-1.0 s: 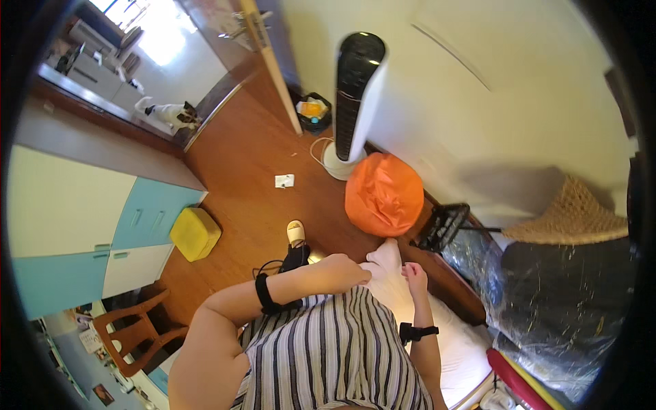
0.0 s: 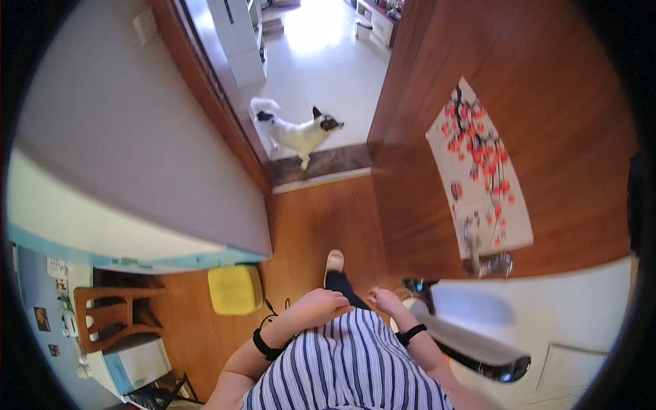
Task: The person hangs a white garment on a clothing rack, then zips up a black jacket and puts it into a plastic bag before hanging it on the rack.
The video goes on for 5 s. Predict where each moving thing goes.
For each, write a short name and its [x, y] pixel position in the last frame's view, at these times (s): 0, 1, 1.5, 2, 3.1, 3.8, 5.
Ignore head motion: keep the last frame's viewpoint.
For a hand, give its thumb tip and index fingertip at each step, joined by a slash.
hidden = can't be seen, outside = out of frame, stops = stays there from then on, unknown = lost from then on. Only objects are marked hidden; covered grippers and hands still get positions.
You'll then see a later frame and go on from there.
left hand: [350, 308]/[345, 304] [336, 34]/[325, 38] [316, 4]/[311, 5] outside outside outside outside
right hand: [367, 296]/[371, 290] [354, 88]/[357, 91] [343, 42]/[344, 46] [403, 63]/[403, 66] [363, 11]/[364, 13] [349, 0]/[349, 1] outside

